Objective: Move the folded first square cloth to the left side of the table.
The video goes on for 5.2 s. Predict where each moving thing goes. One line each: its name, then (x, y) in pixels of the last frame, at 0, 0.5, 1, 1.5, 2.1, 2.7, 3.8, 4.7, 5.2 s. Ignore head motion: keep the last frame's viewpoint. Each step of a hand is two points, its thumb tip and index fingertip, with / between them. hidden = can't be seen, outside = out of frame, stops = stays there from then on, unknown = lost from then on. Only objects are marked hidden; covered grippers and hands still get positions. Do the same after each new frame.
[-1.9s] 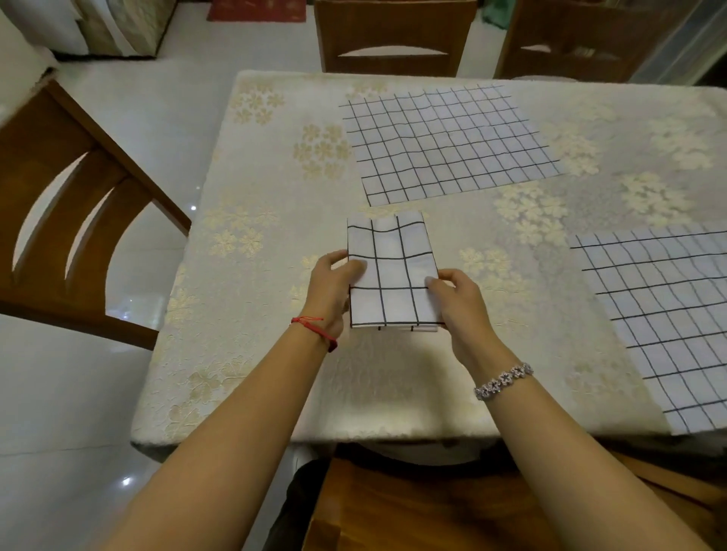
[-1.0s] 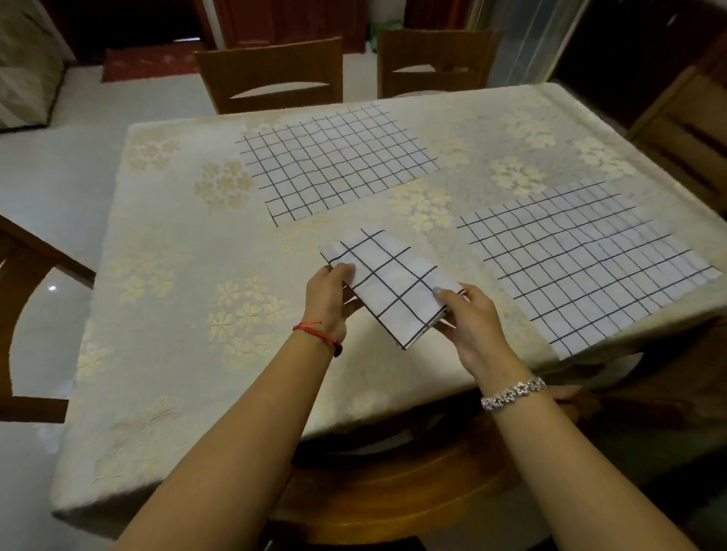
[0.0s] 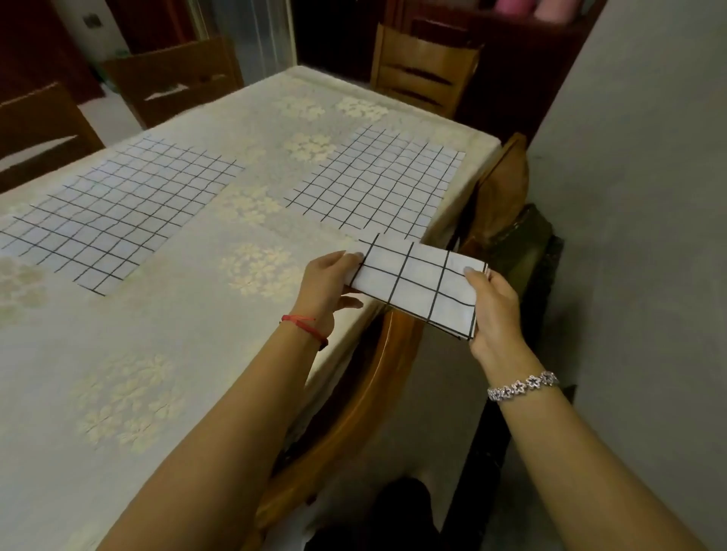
folded white grid-pattern cloth: (417, 283) (508, 244) (617, 225) (652, 212) (657, 153) (655, 116) (608, 70) (563, 37) (533, 25)
left hand: (360, 254)/(368, 261) (463, 211)/(472, 214) (569, 187)/(577, 189) (606, 176)/(609, 182) (616, 127)/(617, 131) (624, 94)/(630, 97) (580, 56)/(586, 56) (539, 29)/(540, 32) (512, 17)/(510, 20)
right hand: (466, 268)/(462, 262) (563, 250)/(557, 245) (674, 232)/(671, 227) (711, 220)/(708, 216) (711, 157)/(710, 150) (696, 117)/(696, 114) (641, 65)/(639, 65) (585, 26)/(582, 24) (551, 17)/(548, 14)

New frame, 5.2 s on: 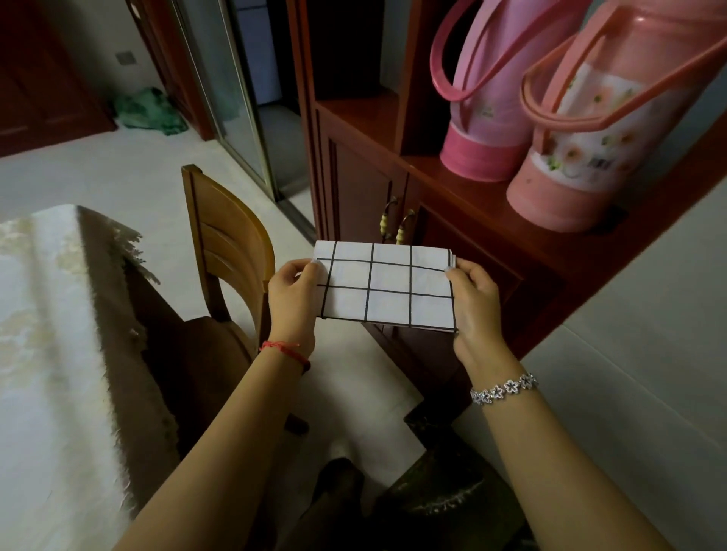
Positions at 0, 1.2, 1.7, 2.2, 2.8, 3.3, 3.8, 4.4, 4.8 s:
folded white grid-pattern cloth: (384, 284) (311, 155) (266, 137) (178, 148) (99, 170) (72, 142) (71, 114) (22, 117) outside
left hand: (316, 261)/(322, 260) (260, 142)/(265, 144) (218, 133)/(220, 132) (127, 154)/(128, 156) (42, 184)/(45, 182) (23, 155)/(24, 157) (30, 124)/(32, 125) outside outside
right hand: (446, 269)/(443, 258) (348, 138)/(347, 133) (295, 119)/(292, 112) (202, 122)/(198, 118) (115, 143)/(110, 141) (80, 119)/(73, 121) (74, 93)/(65, 94) (26, 97)/(18, 100) outside

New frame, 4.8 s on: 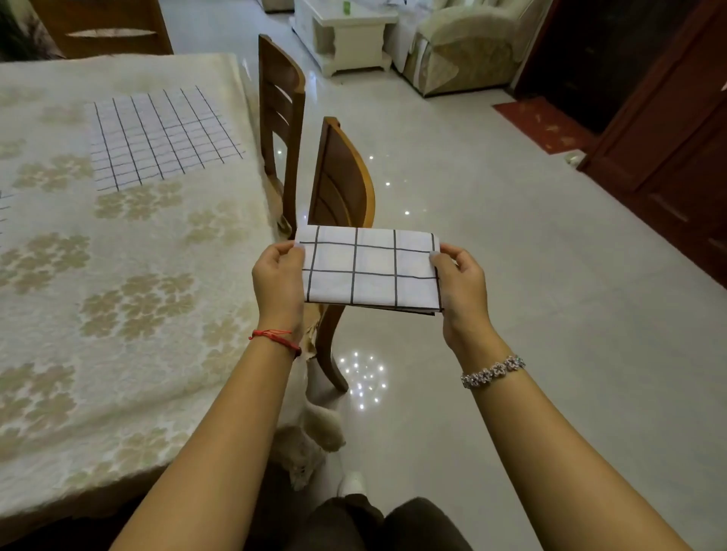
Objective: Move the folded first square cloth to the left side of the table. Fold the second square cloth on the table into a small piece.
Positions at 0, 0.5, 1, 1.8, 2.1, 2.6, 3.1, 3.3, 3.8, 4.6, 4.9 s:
folded white grid-pattern cloth: (368, 268) (323, 203) (284, 172) (171, 245) (126, 265) (109, 292) (118, 305) stops
left hand: (295, 245)/(302, 243) (253, 196)/(256, 194) (221, 183)/(218, 182) (107, 286)/(105, 281) (65, 311)/(63, 308) (77, 339)/(72, 328) (93, 347)/(96, 338) (97, 350)/(103, 346) (73, 354)/(74, 352) (86, 178)/(79, 175) (182, 112)/(173, 104)
right hand: (435, 254)/(433, 243) (376, 177)/(373, 167) (318, 133)/(314, 124) (195, 194)/(178, 194) (147, 217)/(134, 214) (126, 244)/(108, 244) (128, 259)/(109, 260) (122, 260)/(105, 261) (110, 250)/(108, 248) (177, 88)/(163, 83) (270, 42)/(261, 34)

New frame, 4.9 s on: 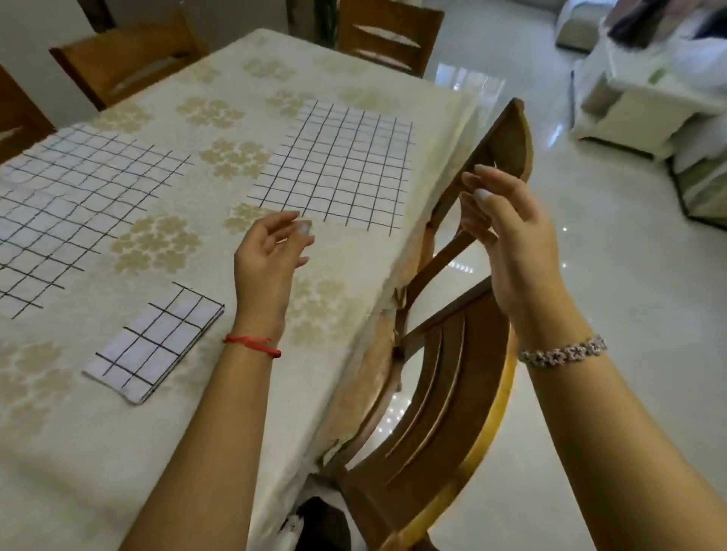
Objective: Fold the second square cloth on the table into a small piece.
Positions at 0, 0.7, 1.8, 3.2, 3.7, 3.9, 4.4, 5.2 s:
left hand: (302, 224)/(297, 212) (551, 258)/(547, 245) (593, 160)/(602, 151) (566, 77)/(569, 68) (487, 64)/(480, 61) (453, 62)/(451, 57) (404, 92)/(400, 86) (373, 164)/(354, 165)
right hand: (478, 192)/(475, 169) outside outside (670, 51)/(665, 42) (566, 26)/(556, 21) (527, 21)/(516, 17) (460, 34)/(452, 29) (388, 115)/(376, 113)

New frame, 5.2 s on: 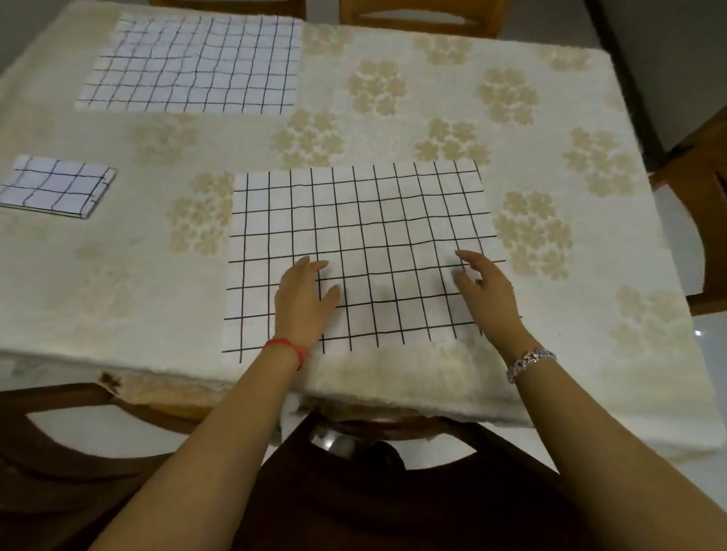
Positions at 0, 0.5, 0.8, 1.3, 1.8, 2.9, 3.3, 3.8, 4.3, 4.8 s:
white grid-pattern cloth: (363, 253) (365, 249) (371, 255) (389, 269) (390, 272) (408, 268) (418, 237) (432, 204) (414, 251) (412, 261)
left hand: (334, 284)/(324, 260) (359, 272)/(341, 238) (362, 279)/(348, 243) (365, 271)/(352, 242) (349, 272)/(353, 258) (317, 245)/(327, 235) (308, 189)/(309, 191) (298, 176)/(304, 151) (309, 281)/(313, 259) (329, 278)/(321, 251)
right hand: (456, 269)/(456, 249) (426, 266)/(429, 229) (439, 273)/(446, 236) (456, 281)/(465, 252) (459, 281)/(459, 266) (500, 245)/(497, 244) (531, 225)/(527, 220) (549, 217)/(544, 202) (511, 303)/(506, 289) (499, 306)/(498, 292)

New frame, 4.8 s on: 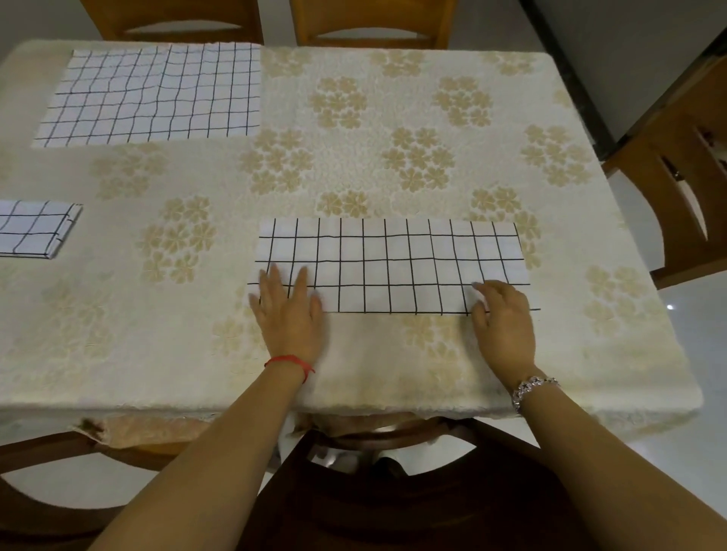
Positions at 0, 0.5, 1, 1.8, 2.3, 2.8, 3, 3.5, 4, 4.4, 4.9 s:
white grid-pattern cloth: (391, 265) (390, 268) (390, 266) (396, 267) (399, 268) (415, 267) (422, 268) (405, 268) (424, 267) (432, 269) (430, 269)
left hand: (311, 291)/(300, 265) (339, 308)/(330, 279) (282, 304)/(259, 286) (259, 290)/(250, 300) (290, 284)/(262, 275) (309, 288)/(312, 269) (340, 291)/(345, 266) (303, 295)/(279, 276) (344, 300)/(351, 272) (363, 317)/(367, 293) (355, 292)/(353, 267)
right hand: (479, 299)/(476, 286) (445, 320)/(444, 291) (456, 311)/(466, 283) (367, 330)/(372, 293) (350, 333)/(360, 298) (350, 335)/(359, 299) (351, 334)/(359, 299) (336, 344)/(341, 310) (351, 335)/(357, 311) (408, 320)/(411, 296) (382, 328)/(387, 305)

